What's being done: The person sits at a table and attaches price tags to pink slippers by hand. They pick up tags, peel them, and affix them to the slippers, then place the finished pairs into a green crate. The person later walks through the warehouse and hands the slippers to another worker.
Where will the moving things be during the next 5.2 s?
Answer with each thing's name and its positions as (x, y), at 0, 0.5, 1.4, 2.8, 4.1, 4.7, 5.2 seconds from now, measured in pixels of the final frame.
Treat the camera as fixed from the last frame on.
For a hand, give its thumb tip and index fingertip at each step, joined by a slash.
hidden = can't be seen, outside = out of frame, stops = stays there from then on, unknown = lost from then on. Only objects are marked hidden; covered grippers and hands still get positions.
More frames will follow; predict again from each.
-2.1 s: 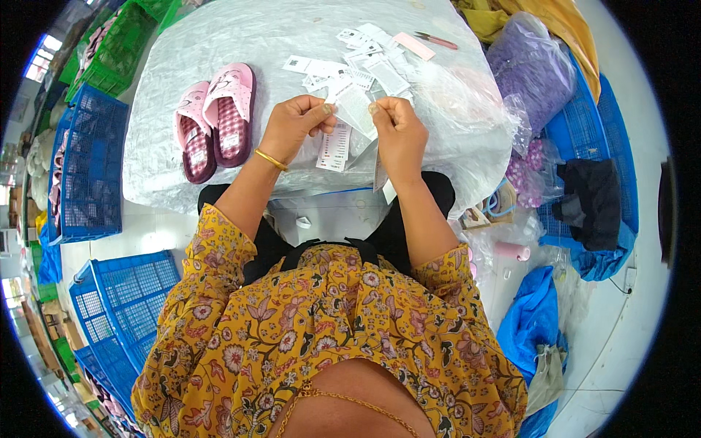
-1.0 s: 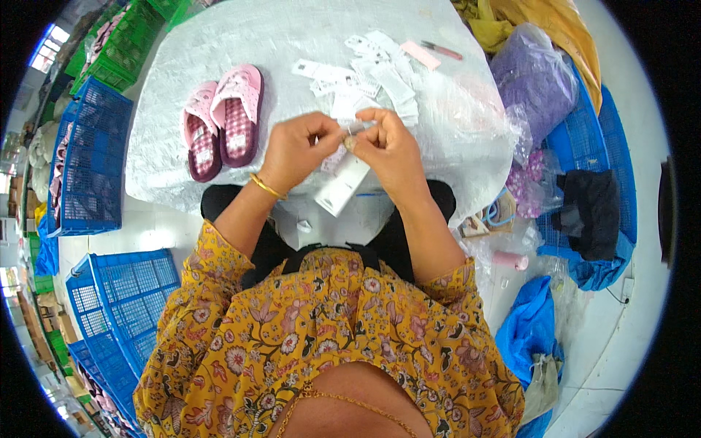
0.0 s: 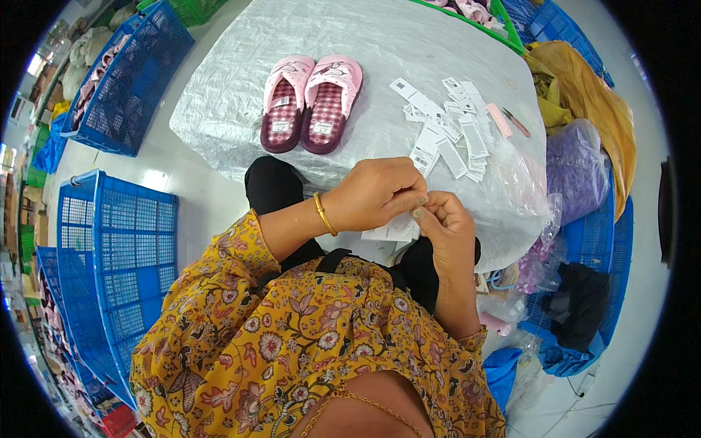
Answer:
bunch of paper price tags: (392, 229) (345, 218) (307, 186) (320, 191) (319, 182) stops
left hand: (417, 200)/(415, 195) (301, 95)/(320, 92) (315, 100)/(323, 100) (317, 95)/(327, 88) (301, 107)/(313, 98) (305, 105)/(314, 97) (306, 106)/(316, 98)
right hand: (417, 210)/(420, 201) (347, 184)/(348, 177) (324, 119)/(334, 108) (323, 109)/(335, 100) (321, 109)/(319, 96) stops

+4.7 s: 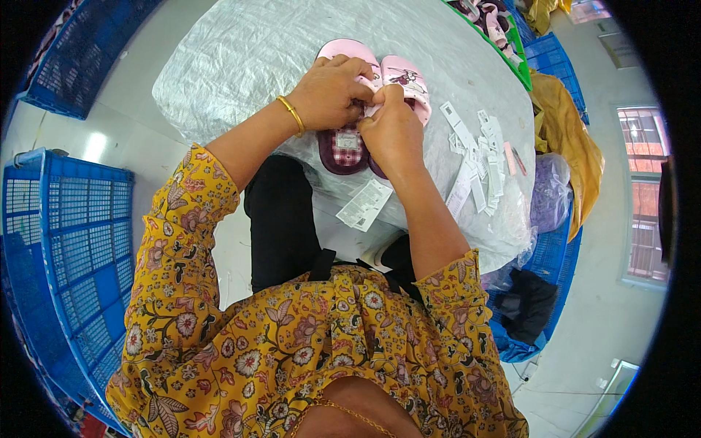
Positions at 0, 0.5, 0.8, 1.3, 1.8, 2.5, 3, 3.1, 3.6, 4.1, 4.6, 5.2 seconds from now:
bunch of paper price tags: (365, 205) (365, 205) (365, 205) (365, 205) (365, 205) (367, 196) (390, 155) (395, 146) (383, 149) (383, 151) (377, 148) (385, 147)
left hand: (357, 108)/(368, 101) (357, 108)/(370, 102) (358, 109)/(369, 100) (358, 109)/(369, 101) (355, 96)/(361, 94) (359, 77)/(359, 74) (368, 86)/(369, 79) (370, 97)/(374, 90) (369, 97)/(367, 97) (371, 113)/(377, 112) (369, 119)/(373, 115) (374, 124)/(376, 118)
right hand: (372, 119)/(380, 101) (374, 120)/(381, 101) (374, 119)/(382, 102) (375, 113)/(380, 97) (372, 112)/(382, 96) (379, 193)/(394, 187) (408, 149)/(416, 142) (387, 152)/(399, 141) (387, 148)/(390, 140) (388, 142)/(388, 136) (383, 146)/(384, 143) (391, 129)/(394, 129)

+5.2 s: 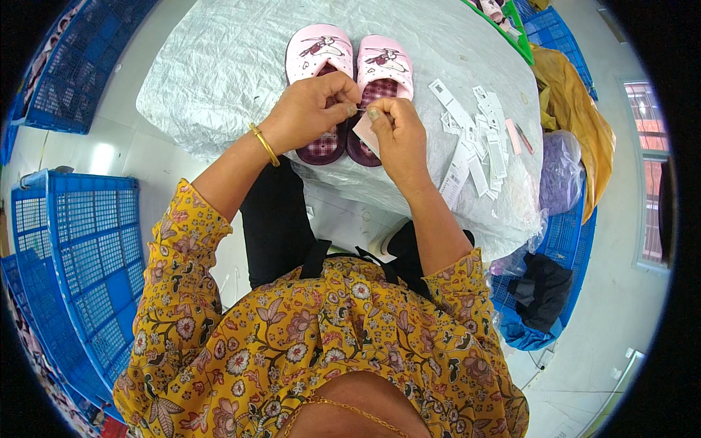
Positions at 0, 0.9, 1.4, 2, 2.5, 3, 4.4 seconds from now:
pair of pink slippers: (349, 95) (349, 95) (349, 95) (353, 93) outside outside hidden
bunch of paper price tags: (367, 132) (364, 132) (369, 135) (420, 138) hidden hidden hidden
left hand: (352, 110)/(354, 103) (351, 109)/(353, 103) (331, 93)/(326, 85) (270, 63)/(267, 58) (273, 70)/(270, 66) (272, 68)/(271, 66) (245, 45)/(232, 40)
right hand: (372, 113)/(376, 113) (366, 115)/(370, 112) (366, 112)/(374, 109) (362, 84)/(367, 72) outside (452, 52)/(447, 51) (385, 305)/(386, 310)

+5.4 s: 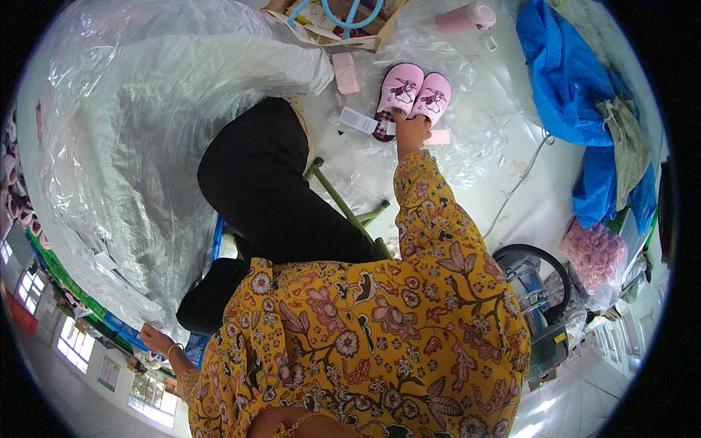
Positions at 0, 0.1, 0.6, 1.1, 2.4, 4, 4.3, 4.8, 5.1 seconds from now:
pair of pink slippers with tags: (413, 102) (412, 103) (420, 103) (422, 31) (66, 256) (158, 351) (164, 359) (169, 360) (176, 366)
left hand: (144, 323)/(145, 325) (144, 323)/(146, 325) (143, 316)/(143, 318) (165, 293)/(158, 293) (166, 309)/(160, 306) (310, 353)/(317, 350) (281, 365)/(288, 362) (253, 370)/(255, 367) (243, 366)/(243, 364)
right hand: (397, 114)/(418, 115) (401, 112)/(418, 115) (424, 117)/(428, 115) (439, 68)/(447, 54) (61, 276)/(57, 276) (153, 354)/(151, 352) (160, 362)/(158, 359) (166, 364)/(167, 361) (171, 368)/(172, 366)

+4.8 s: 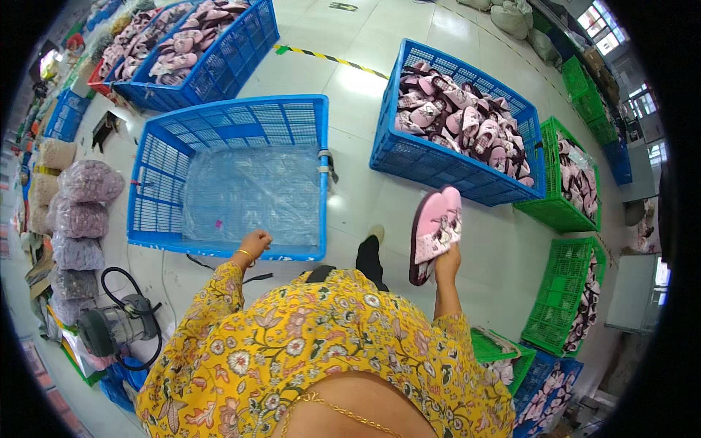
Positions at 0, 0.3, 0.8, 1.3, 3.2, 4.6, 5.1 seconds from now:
pair of pink slippers with tags: (436, 233) (444, 175) (431, 110) (421, 62) outside outside outside
left hand: (269, 237)/(268, 241) (291, 222)/(290, 228) (296, 222)/(291, 227) (278, 138)/(275, 145) outside outside outside
right hand: (441, 241)/(444, 232) (454, 182)/(453, 175) (442, 115)/(442, 110) (431, 67)/(430, 66) outside outside outside

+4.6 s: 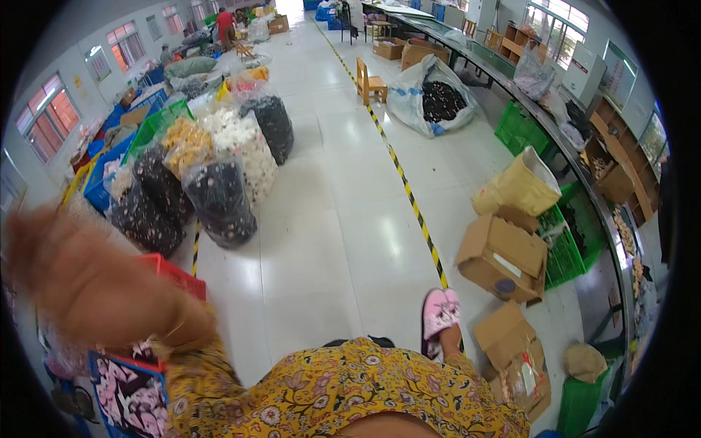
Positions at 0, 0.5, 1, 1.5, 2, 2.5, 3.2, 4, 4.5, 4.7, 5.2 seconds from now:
pair of pink slippers with tags: (440, 318) (429, 197) (366, 98) (340, 67) (341, 59) (331, 45) (331, 39) (326, 29) (319, 24) (323, 25) (318, 22)
left hand: (31, 293)/(19, 238) (286, 261)/(281, 268) (302, 136)/(300, 141) (285, 123)/(284, 126) (291, 70)/(290, 74) (285, 75)/(283, 78) (292, 37)/(291, 40) (293, 22)/(293, 24) (288, 37)/(287, 38) (290, 32)/(289, 33) (291, 27)/(290, 28)
right hand: (443, 323)/(445, 320) (434, 199)/(435, 201) (372, 98)/(372, 96) (346, 66)/(345, 66) (344, 57)/(345, 58) (335, 44)/(336, 44) (333, 38)/(335, 39) (327, 28)/(328, 29) (319, 23)/(320, 24) (323, 25)/(325, 25) (318, 21)/(320, 22)

